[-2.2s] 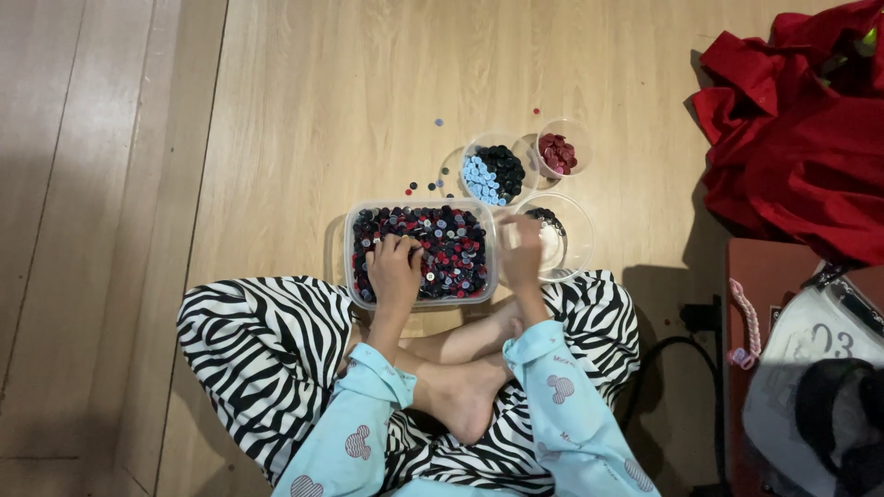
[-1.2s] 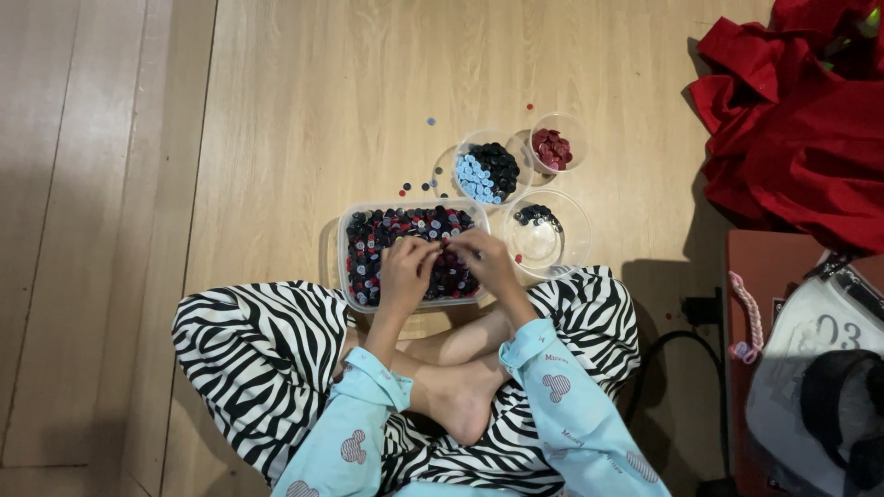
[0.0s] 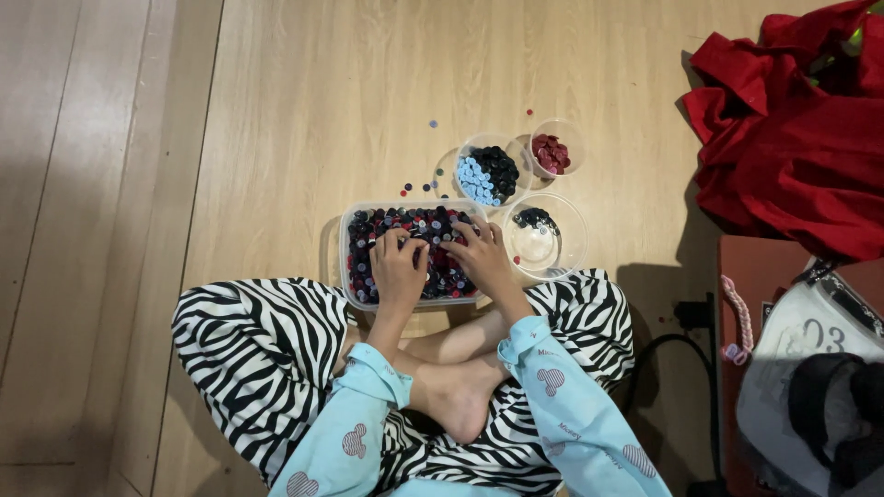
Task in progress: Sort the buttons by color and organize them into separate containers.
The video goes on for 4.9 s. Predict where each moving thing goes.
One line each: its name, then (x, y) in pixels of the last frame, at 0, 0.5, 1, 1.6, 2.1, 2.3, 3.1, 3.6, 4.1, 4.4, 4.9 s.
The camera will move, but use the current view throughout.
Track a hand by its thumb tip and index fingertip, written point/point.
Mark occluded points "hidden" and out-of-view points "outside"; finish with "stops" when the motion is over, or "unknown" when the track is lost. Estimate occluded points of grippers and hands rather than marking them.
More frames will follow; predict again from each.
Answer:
small dark button: hidden (446, 249) (538, 219) hidden hidden hidden hidden hidden hidden hidden hidden
small dark button: hidden hidden hidden (447, 242) (490, 223) (529, 216) hidden hidden hidden hidden hidden
small dark button: hidden hidden hidden hidden hidden hidden hidden (442, 251) (445, 251) (514, 221) (550, 221)
left hand: (425, 246)/(420, 250) (443, 258)/(438, 259) (409, 241)/(408, 232) (429, 241)/(424, 244) (388, 228)/(384, 234) (361, 238)/(350, 229) (432, 245)/(430, 248) (439, 257)/(443, 252) (443, 257)/(441, 251) (439, 250)/(441, 243) (415, 242)/(418, 237)
right hand: (447, 253)/(447, 246) (447, 256)/(446, 251) (536, 219)/(547, 217) (447, 251)/(448, 243) (488, 226)/(486, 228) (529, 220)/(527, 223) (453, 251)/(454, 246) (447, 257)/(448, 240) (448, 258)/(447, 244) (509, 224)/(519, 216) (558, 219)/(564, 215)

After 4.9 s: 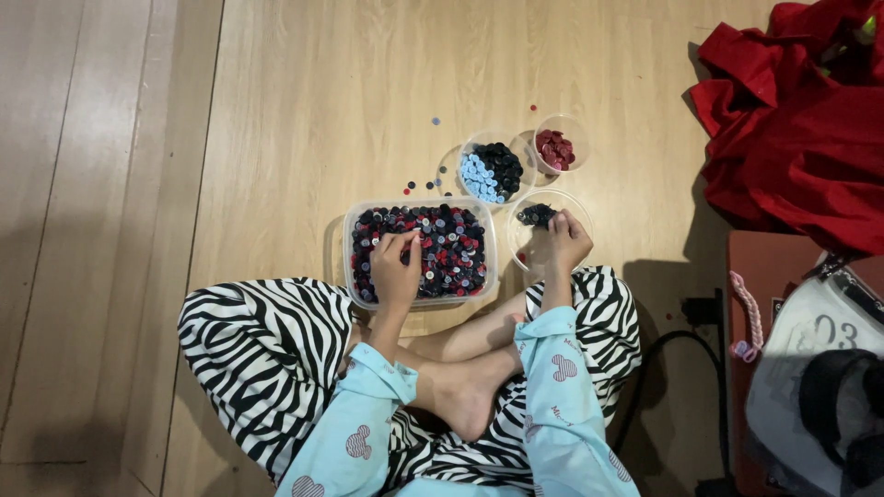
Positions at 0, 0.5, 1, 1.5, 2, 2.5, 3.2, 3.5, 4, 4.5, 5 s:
small dark button: hidden hidden hidden hidden hidden hidden (428, 238) (433, 237) (492, 217) (545, 211) hidden
small dark button: hidden hidden hidden hidden hidden hidden hidden hidden (418, 234) (425, 236) (443, 245)
left hand: (416, 239)/(419, 235) (424, 252)/(416, 241) (424, 257)/(423, 250) (423, 257)/(416, 251) (412, 244)/(412, 242) (410, 236)/(408, 230) (423, 239)/(422, 236) (423, 238)/(422, 235) (421, 235)/(419, 231) (427, 239)/(425, 236) (444, 247)/(441, 242)
right hand: (561, 215)/(567, 210) (489, 227)/(490, 220) (433, 248)/(436, 240) (434, 246)/(437, 241) (433, 243)/(431, 237) (430, 243)/(434, 242) (435, 245)/(431, 239) (435, 240)/(435, 235) (496, 215)/(496, 213) (548, 214)/(556, 202) (443, 255)/(443, 244)

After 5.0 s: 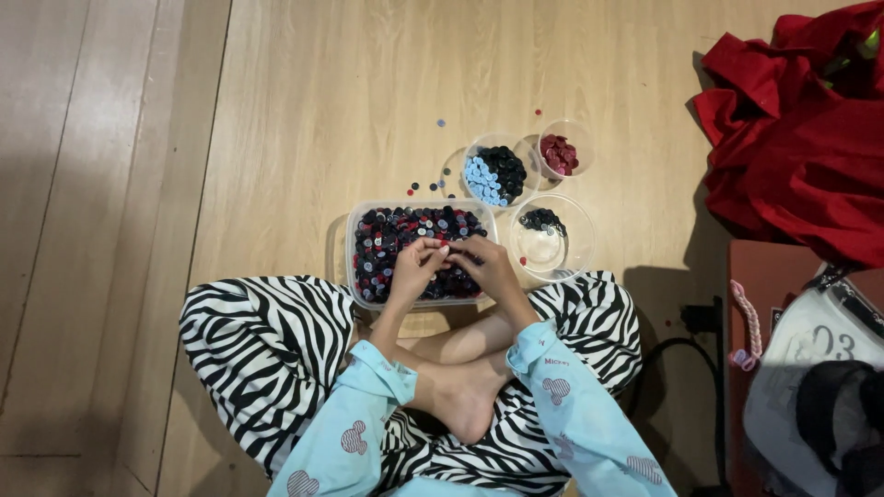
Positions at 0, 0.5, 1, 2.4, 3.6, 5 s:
small dark button: (447, 247) (541, 213) hidden hidden hidden hidden
left hand: (449, 249)/(446, 244) (418, 240)/(411, 240) (412, 242)/(407, 237) (429, 238)/(439, 236) (421, 246)/(419, 224) (434, 236)/(432, 238)
right hand: (447, 257)/(448, 246) (537, 216)/(539, 213) (457, 228)/(461, 221) (449, 226)/(445, 224) (437, 223)/(432, 210) (441, 229)/(440, 223)

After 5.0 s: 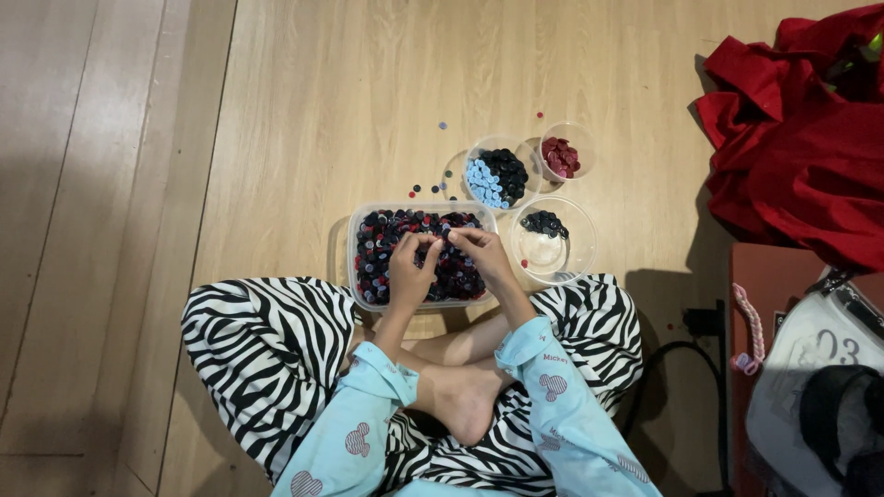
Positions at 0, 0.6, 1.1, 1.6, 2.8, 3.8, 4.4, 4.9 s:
small dark button: (445, 233) (439, 237) (439, 237) (447, 233) (524, 217) hidden hidden hidden
left hand: (440, 240)/(438, 243) (440, 250)/(436, 250) (438, 250)/(434, 247) (447, 250)/(442, 249) (427, 237)/(431, 233) (418, 236)/(418, 229) (438, 251)/(433, 234) (441, 252)/(438, 239)
right hand: (447, 234)/(446, 228) (442, 236)/(440, 231) (444, 237)/(439, 232) (451, 233)/(447, 229) (521, 219)/(523, 215) (490, 225)/(489, 221) (450, 248)/(452, 239) (458, 238)/(455, 237)

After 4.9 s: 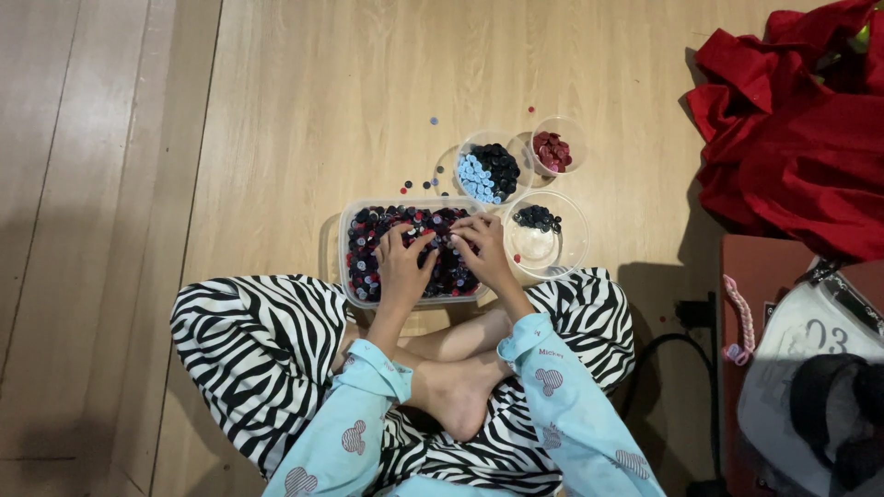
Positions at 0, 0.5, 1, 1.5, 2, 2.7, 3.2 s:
small dark button: (450, 233) (529, 217) (549, 218) hidden hidden hidden hidden
small dark button: hidden hidden hidden hidden hidden (447, 251) (515, 216)
left hand: (435, 251)/(432, 239) (441, 265)/(439, 241) (447, 263)/(444, 255) (438, 252)/(430, 253) (436, 255)/(433, 254) stops
right hand: (452, 237)/(449, 237) (527, 221)/(525, 218) (540, 223)/(558, 212) (455, 271)/(461, 257) (456, 268)/(459, 256) (452, 262)/(451, 246) (513, 221)/(518, 219)

